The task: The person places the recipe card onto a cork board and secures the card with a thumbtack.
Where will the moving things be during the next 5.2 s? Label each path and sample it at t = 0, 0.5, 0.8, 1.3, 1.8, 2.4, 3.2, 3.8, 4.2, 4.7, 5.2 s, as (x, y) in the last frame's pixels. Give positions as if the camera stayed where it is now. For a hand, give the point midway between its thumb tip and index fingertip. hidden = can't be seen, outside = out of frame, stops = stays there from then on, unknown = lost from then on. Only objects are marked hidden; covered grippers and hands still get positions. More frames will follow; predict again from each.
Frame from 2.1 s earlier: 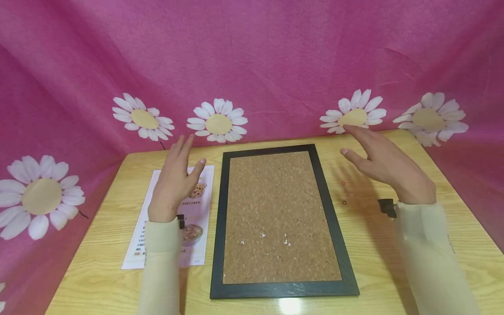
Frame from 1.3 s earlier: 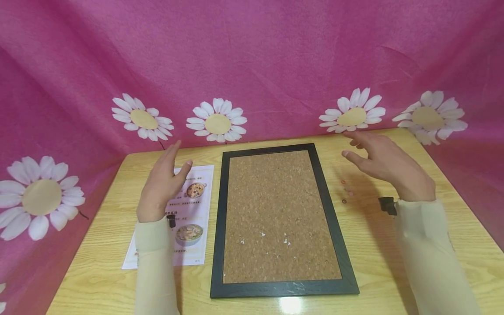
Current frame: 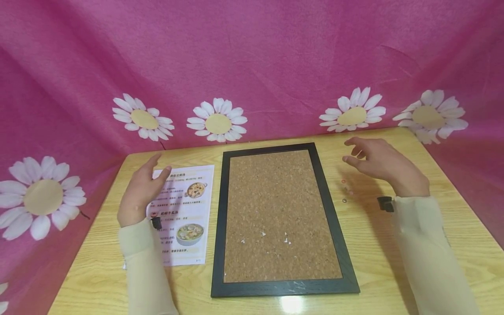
laminated recipe card: (173, 214) (173, 214) (173, 214) (173, 214) (173, 214) (173, 214) (172, 214) (173, 213) (172, 208) (169, 199) (165, 190)
left hand: (172, 159) (165, 165) (162, 168) (158, 175) (161, 192) (164, 202) (160, 202) (155, 196) (153, 190) (148, 181) (143, 173)
right hand: (343, 153) (343, 155) (342, 159) (341, 165) (338, 171) (338, 178) (346, 183) stops

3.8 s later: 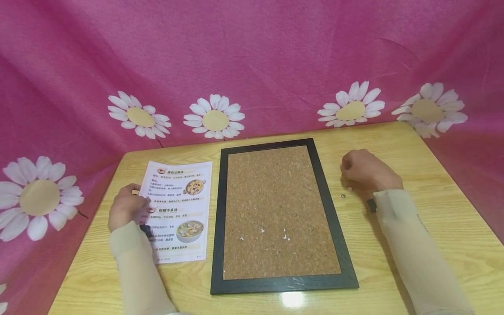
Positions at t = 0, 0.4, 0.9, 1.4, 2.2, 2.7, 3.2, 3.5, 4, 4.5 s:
laminated recipe card: (171, 211) (170, 206) (167, 197) (163, 189) (151, 161) (208, 145) (247, 164) (256, 178) (264, 189) (271, 198)
left hand: (153, 194) (152, 189) (146, 179) (140, 171) (124, 152) (178, 142) (219, 153) (230, 161) (237, 172) (242, 180)
right hand: (345, 178) (344, 177) (343, 177) (343, 176) (331, 161) (328, 162) (332, 165) stops

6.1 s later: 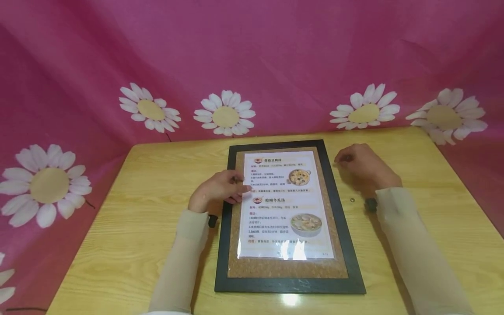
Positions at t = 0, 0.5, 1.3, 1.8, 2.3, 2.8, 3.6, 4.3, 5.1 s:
left hand: (251, 183) (262, 182) (259, 182) (258, 182) (258, 185) (259, 184) (259, 183) (254, 178) (239, 176)
right hand: (335, 164) (323, 153) (309, 150) (312, 149) (312, 150) (311, 153) (314, 156) (312, 155) (352, 173)

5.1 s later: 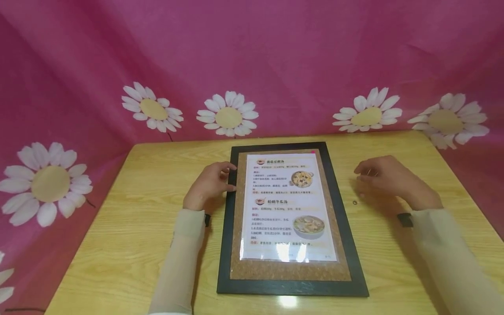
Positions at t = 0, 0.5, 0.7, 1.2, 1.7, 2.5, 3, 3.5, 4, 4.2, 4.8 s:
left hand: (241, 177) (239, 179) (239, 178) (239, 178) (239, 178) (242, 180) (246, 184) (245, 185) (247, 187) stops
right hand: (355, 176) (355, 189) stops

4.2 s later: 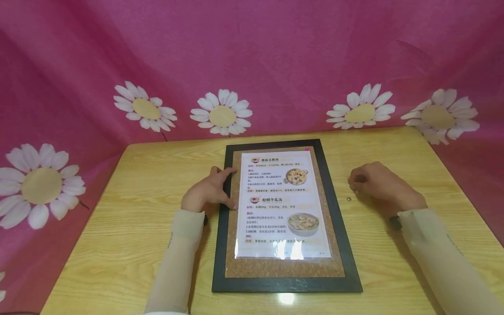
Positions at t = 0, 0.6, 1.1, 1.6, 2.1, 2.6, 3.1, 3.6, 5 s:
right hand: (349, 187) (348, 187) (349, 187) (350, 186) (351, 185) (349, 185) (343, 175) (308, 160) (255, 151)

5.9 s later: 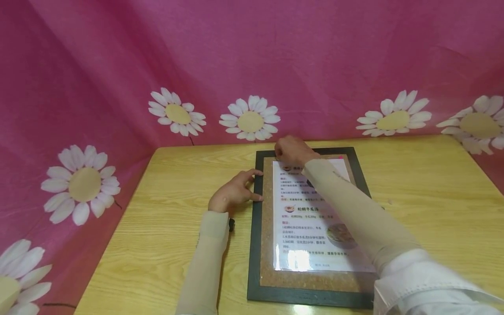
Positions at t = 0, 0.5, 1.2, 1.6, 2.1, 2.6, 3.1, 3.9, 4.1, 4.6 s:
right hand: (282, 159) (285, 158) (284, 163) (287, 165) (288, 156) (339, 159) (381, 181) (388, 201) stops

